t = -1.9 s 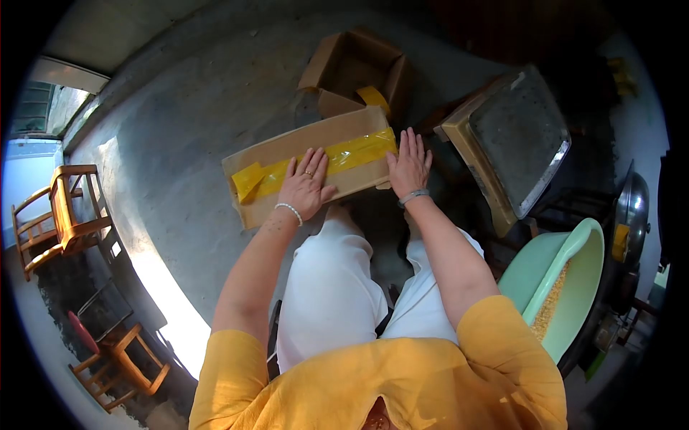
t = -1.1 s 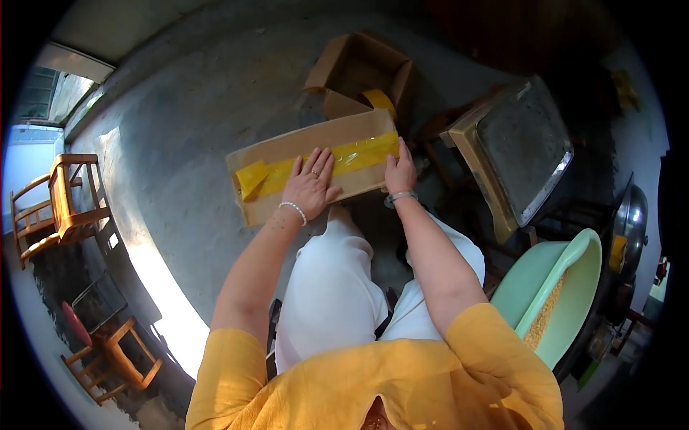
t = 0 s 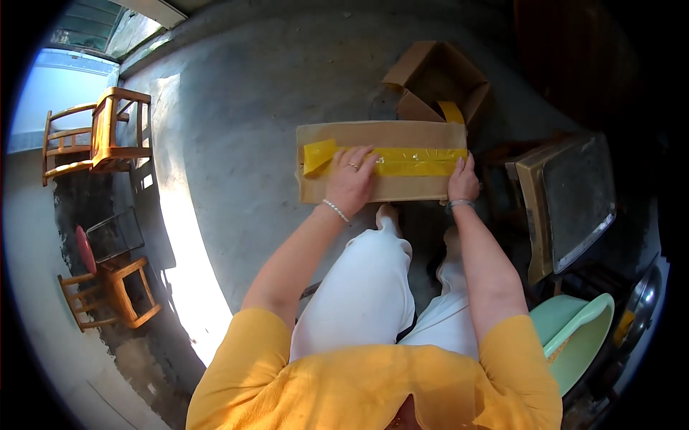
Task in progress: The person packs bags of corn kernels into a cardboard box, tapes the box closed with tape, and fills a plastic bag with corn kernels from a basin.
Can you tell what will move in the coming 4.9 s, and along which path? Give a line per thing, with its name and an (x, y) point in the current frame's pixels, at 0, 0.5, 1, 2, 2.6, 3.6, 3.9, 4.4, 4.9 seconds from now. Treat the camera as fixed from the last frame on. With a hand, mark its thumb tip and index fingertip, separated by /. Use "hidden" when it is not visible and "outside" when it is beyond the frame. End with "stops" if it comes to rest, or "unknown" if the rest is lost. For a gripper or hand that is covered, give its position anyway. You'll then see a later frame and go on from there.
left hand: (370, 175)/(375, 155) (304, 162)/(303, 157) (272, 152)/(276, 157) (281, 155)/(285, 162) (297, 153)/(293, 149) (299, 148)/(299, 156) (302, 151)/(308, 158) (291, 142)/(318, 152) (380, 191)/(385, 154)

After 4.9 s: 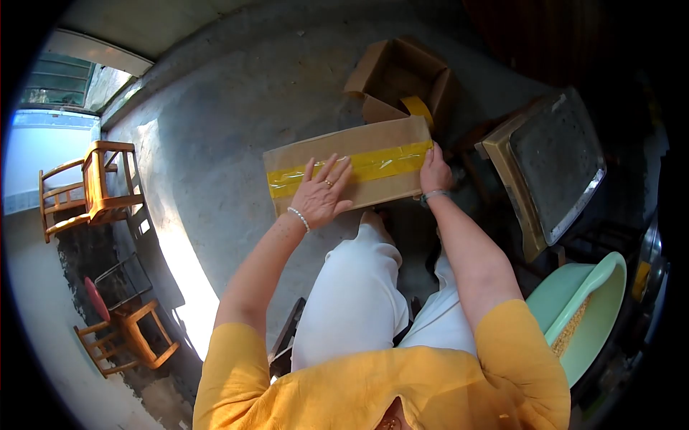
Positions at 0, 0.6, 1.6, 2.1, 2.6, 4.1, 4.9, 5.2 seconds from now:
left hand: (349, 200)/(347, 163) (295, 198)/(277, 172) (295, 188)/(279, 171) (290, 188)/(267, 171) (296, 177)/(270, 165) unknown
right hand: (428, 151)/(433, 141) (428, 151)/(433, 143) (428, 150)/(433, 142) (428, 150)/(432, 143) (430, 144)/(440, 125) (428, 149)/(429, 147) (400, 145)/(422, 113) (419, 137)/(443, 117)

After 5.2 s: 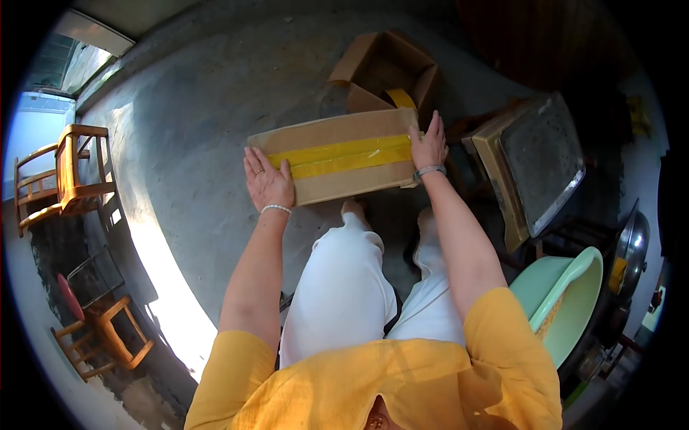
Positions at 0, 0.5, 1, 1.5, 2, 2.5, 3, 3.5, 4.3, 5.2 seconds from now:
taped brown cardboard box: (335, 156) (337, 155) (338, 154) (337, 157) (338, 158) (338, 161) (339, 170) (291, 189) (240, 222) (257, 217)
long strip of yellow tape: (337, 157) (341, 157) (342, 155) (336, 158) (338, 156) (338, 155) (341, 159) (292, 181) (230, 220) (250, 202)
right hand: (409, 129)/(434, 110) (401, 155)/(431, 129) (417, 153)/(428, 143) (414, 151)/(416, 132) (420, 145)/(419, 135) (421, 153)/(411, 152) (418, 162)/(410, 158) (350, 159)/(343, 146) (270, 179)/(273, 170) (366, 211)/(365, 200)

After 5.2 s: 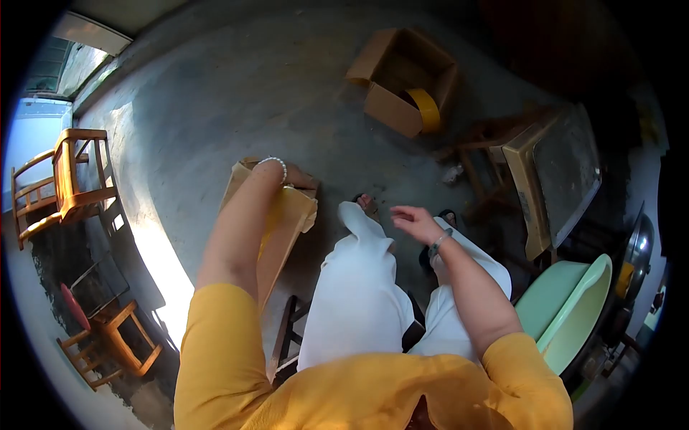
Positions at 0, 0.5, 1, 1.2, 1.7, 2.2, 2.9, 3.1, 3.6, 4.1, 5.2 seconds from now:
taped brown cardboard box: (276, 228) (261, 260) (230, 311) (247, 289) (247, 280) (208, 299) (173, 286) stops
open brown cardboard box: (407, 81) (407, 81) (407, 81) (407, 81) (407, 81) (407, 81) (407, 81) (407, 81) (409, 76) (408, 95) (414, 99)
curled strip of yellow tape: (425, 107) (425, 107) (425, 107) (425, 107) (425, 107) (425, 107) (425, 107) (425, 107) (425, 107) (415, 139) (603, 237)
long strip of yellow tape: (272, 217) (241, 283) (213, 350) (228, 324) (225, 317) (186, 331) (152, 303) stops
left hand: (316, 188)/(302, 186) (287, 218)/(279, 210) (231, 279)/(230, 263) (260, 242)/(259, 234) (255, 239)/(253, 231) (151, 277)/(152, 281) (155, 203)/(155, 201) (312, 141)/(305, 137) (406, 107)/(401, 116) (386, 124)/(384, 129) (385, 161)/(383, 165)
right hand: (394, 221)/(391, 208) (429, 222)/(427, 205) (449, 210)/(450, 195) (443, 232)/(442, 216) (452, 235)/(450, 219) (458, 230)/(456, 216) (460, 236)/(459, 220) (443, 260)/(442, 243) (459, 259)/(457, 244) (460, 239)/(458, 222) (581, 275)/(591, 262)

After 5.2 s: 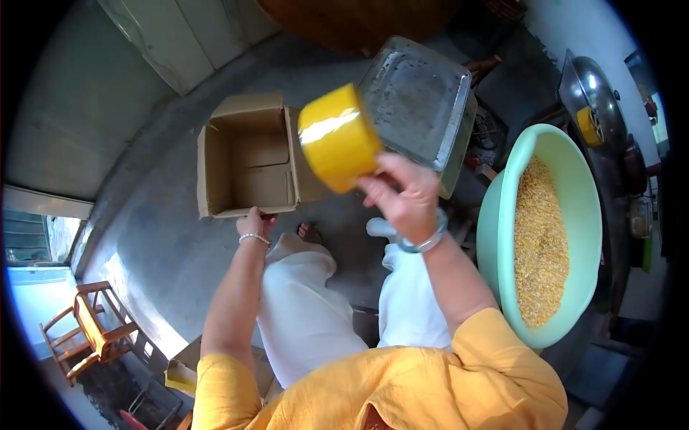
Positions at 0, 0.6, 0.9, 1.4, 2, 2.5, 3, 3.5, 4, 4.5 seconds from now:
open brown cardboard box: (254, 157) (261, 165) (262, 162) (264, 162) (280, 195) (283, 211) (298, 215) (298, 218) (299, 216) (309, 217)
curled strip of yellow tape: (339, 138) (592, 182) (597, 112) (533, 130) stops
left hand: (257, 208)/(261, 211) (256, 203)/(263, 206) (260, 205)/(264, 207) (272, 200)/(276, 197) (285, 233)/(289, 234) (277, 248)/(280, 252) (277, 246)/(279, 249) (284, 251)/(285, 260) (289, 255)/(290, 258) (312, 297)/(315, 297)
right hand: (363, 181)/(362, 163) (590, 224)/(594, 214) (622, 163)/(621, 147) (560, 142)/(555, 138) (557, 148)/(556, 139) (510, 287)/(518, 256) (499, 291)/(517, 257) stops

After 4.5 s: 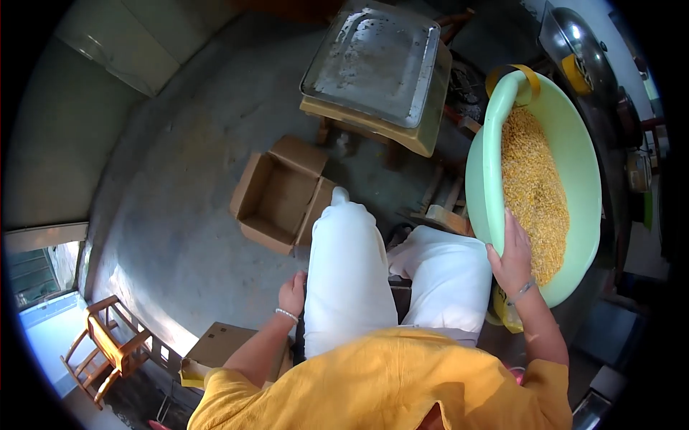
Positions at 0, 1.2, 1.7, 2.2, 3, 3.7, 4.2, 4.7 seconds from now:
clear plastic bag: hidden hidden hidden hidden (558, 327) (558, 327) (536, 311) (540, 315)
left hand: (301, 274)/(305, 274) (308, 282)/(308, 277) (312, 273)/(314, 272) (325, 253)/(323, 250) (520, 247)/(519, 231) (532, 264)/(539, 243) (534, 261)/(533, 253) (535, 260)/(532, 254)
right hand: (493, 247)/(509, 210) (491, 248)/(511, 211) (490, 250)/(509, 209) (491, 253)/(513, 213) (524, 250)/(521, 236) (556, 322)/(557, 317) (517, 304)/(533, 297) (543, 301)/(539, 303)

